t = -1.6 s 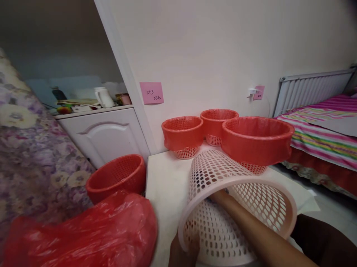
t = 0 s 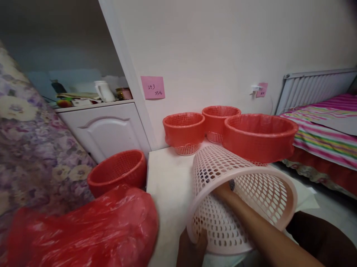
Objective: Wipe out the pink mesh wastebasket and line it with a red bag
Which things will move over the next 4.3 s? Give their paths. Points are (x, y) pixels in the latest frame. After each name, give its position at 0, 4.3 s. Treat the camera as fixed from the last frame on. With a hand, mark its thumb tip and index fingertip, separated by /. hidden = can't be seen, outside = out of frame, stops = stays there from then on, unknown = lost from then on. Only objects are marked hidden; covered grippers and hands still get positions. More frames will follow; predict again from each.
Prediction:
pink mesh wastebasket: (234, 197) (230, 184)
left hand: (202, 228)/(198, 216) (190, 181)/(193, 193)

